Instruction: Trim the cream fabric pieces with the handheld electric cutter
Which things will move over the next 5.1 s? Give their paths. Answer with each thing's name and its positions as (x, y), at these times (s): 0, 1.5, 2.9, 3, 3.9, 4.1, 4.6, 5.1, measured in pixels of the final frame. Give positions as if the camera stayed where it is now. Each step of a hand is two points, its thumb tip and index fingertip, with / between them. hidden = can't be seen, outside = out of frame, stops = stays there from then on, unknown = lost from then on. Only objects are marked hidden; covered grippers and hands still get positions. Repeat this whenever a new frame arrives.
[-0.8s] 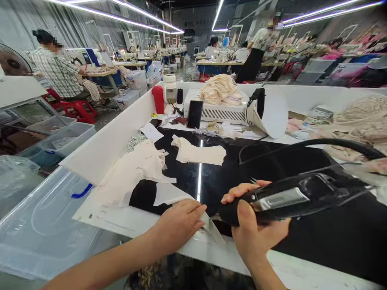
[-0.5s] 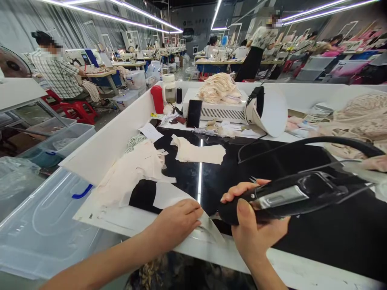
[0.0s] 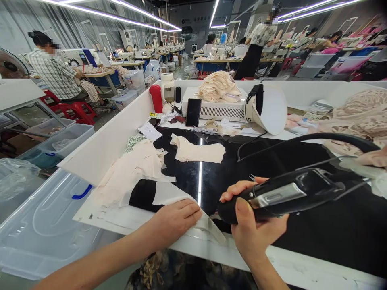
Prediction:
black handheld electric cutter: (281, 196) (254, 180) (282, 191) (281, 190) (272, 192) stops
cream fabric piece: (183, 204) (183, 205) (185, 196) (185, 197) (179, 203) stops
left hand: (193, 217)/(202, 214) (201, 230)/(204, 219) (188, 199)/(191, 197) (188, 199)/(191, 197) (208, 227)/(210, 226) (203, 221)/(207, 221) (197, 215)/(204, 216) (199, 218)/(206, 216)
right hand: (234, 193)/(258, 183) (221, 181)/(239, 174) (245, 190)/(259, 179) (243, 191)/(257, 179) (236, 193)/(251, 180) (237, 194)/(252, 179) stops

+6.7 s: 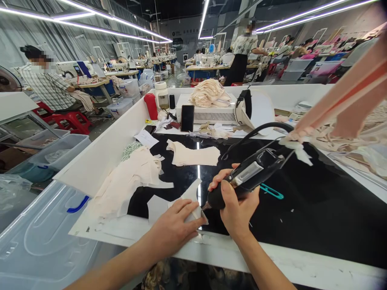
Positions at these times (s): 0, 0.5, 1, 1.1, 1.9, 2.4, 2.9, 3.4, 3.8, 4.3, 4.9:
black handheld electric cutter: (247, 176) (254, 186) (256, 187) (257, 187) (253, 180) (245, 175) (247, 177) (247, 180) (248, 179) (248, 179) (248, 174)
cream fabric piece: (178, 208) (182, 214) (182, 214) (182, 214) (183, 215) (184, 218) (183, 226) (183, 225) (183, 226) stops
left hand: (198, 232)/(205, 221) (199, 227)/(203, 219) (195, 222)/(200, 216) (196, 223)/(200, 216) (195, 223)/(202, 217) (196, 224)/(202, 218) (194, 206)/(201, 204) (188, 207)/(196, 204) (187, 221)/(196, 209) (188, 224)/(198, 212) (189, 225)/(198, 212)
right hand: (219, 179)/(233, 170) (224, 189)/(238, 177) (225, 191)/(239, 177) (225, 191)/(239, 178) (223, 183)/(237, 171) (218, 177)/(233, 169) (218, 181)/(233, 171) (218, 182)/(233, 175) (218, 182)/(233, 173) (217, 182)/(233, 172) (218, 178)/(234, 168)

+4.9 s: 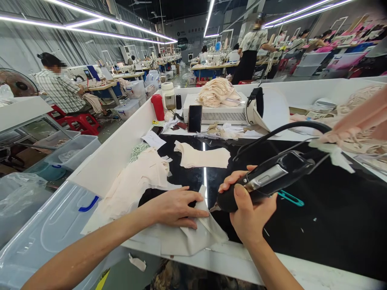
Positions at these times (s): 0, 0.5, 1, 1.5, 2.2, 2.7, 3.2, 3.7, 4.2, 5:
black handheld electric cutter: (265, 179) (255, 175) (250, 168) (242, 165) (310, 165) hidden hidden hidden hidden hidden
cream fabric piece: (193, 232) (193, 233) (194, 233) (193, 234) (192, 227) (199, 225) (215, 221) (200, 205) (182, 211) (203, 158)
left hand: (198, 229)/(207, 216) (200, 229)/(208, 216) (200, 229)/(208, 217) (201, 229)/(208, 216) (198, 193)/(196, 194) (208, 193)/(205, 188) (203, 204)/(206, 184) (170, 181)/(197, 192) (182, 184)/(182, 194) (187, 147)/(183, 145)
right hand: (231, 182)/(249, 172) (229, 177)/(245, 169) (226, 172)/(243, 164) (222, 168)/(237, 160) (249, 169)/(260, 164) (264, 202)/(262, 198) (199, 209)/(191, 220) (184, 190)/(193, 193) (181, 202)/(191, 198) (217, 150)/(220, 156)

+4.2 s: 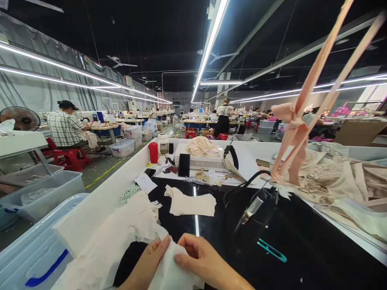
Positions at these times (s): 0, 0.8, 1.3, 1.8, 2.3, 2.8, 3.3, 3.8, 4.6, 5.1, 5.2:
cream fabric piece: (171, 267) (193, 204) stops
cream fabric piece: hidden hidden hidden hidden (133, 231) (133, 231) (134, 229) (131, 234) (159, 279) outside outside
left hand: (171, 235)/(170, 250) (178, 192)/(174, 189) (178, 193)/(174, 190) (175, 192)/(172, 189) (153, 199)/(154, 199) (130, 205)/(128, 204) (136, 213)/(136, 215) (137, 213)/(137, 217) (170, 245)/(160, 258) (169, 273)/(162, 284) (166, 281)/outside
right hand: (170, 258)/(181, 256) (206, 197)/(209, 203) (206, 197)/(207, 200) (196, 206)/(195, 207) (195, 206)/(195, 203) (196, 206)/(195, 206) (197, 208)/(195, 207) (188, 212)/(187, 211) unknown

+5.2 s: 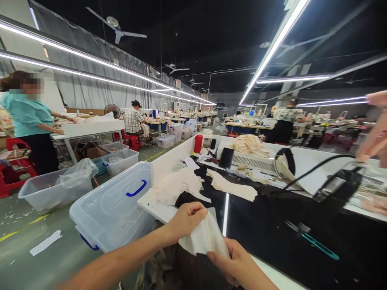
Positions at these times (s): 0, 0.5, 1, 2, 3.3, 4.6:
black handheld electric cutter: (339, 188) (339, 188) (339, 188) (343, 192) (262, 167) (264, 166)
cream fabric piece: (204, 237) (214, 258) (220, 228) (223, 241) (223, 243) (222, 247)
left hand: (211, 212)/(203, 220) (223, 227)/(212, 234) (229, 212)/(225, 220) (242, 242)/(249, 250) (248, 248)/(251, 252) (250, 256)/(251, 254)
right hand: (203, 251)/(213, 259) (210, 279)/(216, 279) (236, 251)/(243, 264) (338, 232)/(360, 216) (275, 189)/(282, 184) (277, 187)/(282, 185)

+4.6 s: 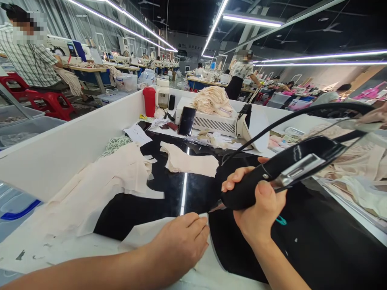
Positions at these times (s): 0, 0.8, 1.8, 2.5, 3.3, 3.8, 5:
black handheld electric cutter: (283, 171) (276, 177) (271, 175) outside (378, 254) (372, 241) (359, 239)
cream fabric piece: (177, 247) (176, 248) (174, 247) (164, 223) stops
left hand: (206, 240)/(207, 234) (204, 238)/(206, 231) (203, 236)/(204, 231) (220, 258)/(222, 250) (216, 262)/(216, 256) (216, 258)/(217, 256) (216, 263)/(218, 257)
right hand: (255, 176)/(254, 165) (247, 180)/(252, 170) (239, 183)/(248, 169) (320, 240)/(320, 208) (311, 249)/(314, 216) (301, 231)/(313, 209) (291, 227)/(308, 210)

